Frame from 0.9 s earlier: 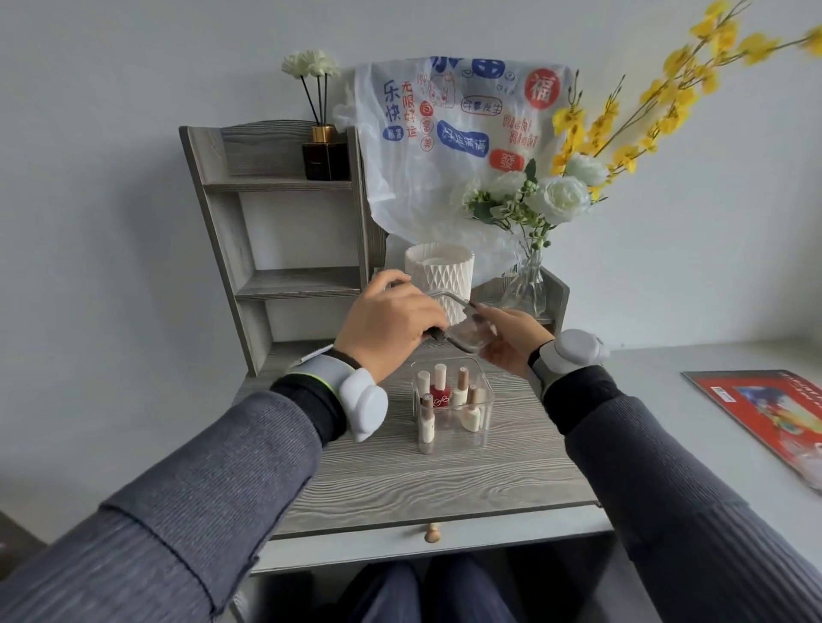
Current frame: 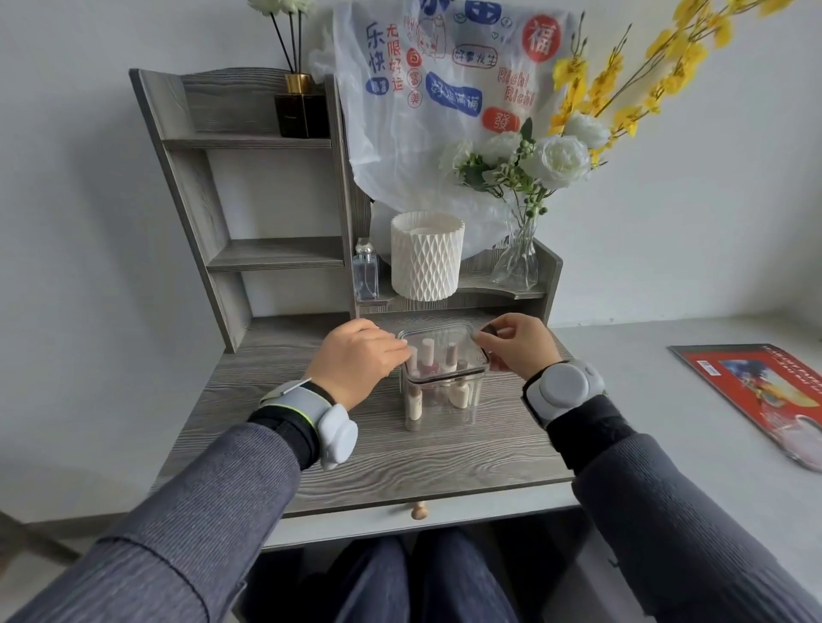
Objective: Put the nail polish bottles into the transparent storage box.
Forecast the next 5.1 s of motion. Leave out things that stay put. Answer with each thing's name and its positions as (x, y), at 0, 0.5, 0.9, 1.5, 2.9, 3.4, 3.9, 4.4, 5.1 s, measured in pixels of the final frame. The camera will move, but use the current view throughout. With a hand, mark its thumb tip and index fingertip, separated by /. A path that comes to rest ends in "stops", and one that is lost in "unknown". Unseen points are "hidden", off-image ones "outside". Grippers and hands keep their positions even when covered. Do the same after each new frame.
clear plastic box lid: (443, 352) (440, 356) (440, 355) (436, 355) (366, 334) (305, 276) (245, 205) (236, 193) (239, 195)
transparent storage box with nail polish bottles: (442, 389) (442, 389) (442, 389) (437, 390) (367, 371) (303, 313) (240, 246) (233, 229) (238, 226)
left hand: (387, 357)/(409, 358) (384, 365)/(406, 358) (383, 361)/(400, 352) (402, 382)/(385, 332) (330, 339)/(321, 320) (258, 285)/(250, 262) (194, 208)/(191, 226) (197, 197)/(204, 208) (217, 185)/(203, 190)
right hand: (472, 333)/(483, 336) (469, 342)/(478, 343) (472, 339)/(489, 331) (475, 341)/(487, 369) (400, 329)/(406, 355) (350, 273)/(356, 298) (287, 200)/(296, 234) (273, 189)/(282, 219) (273, 190)/(280, 219)

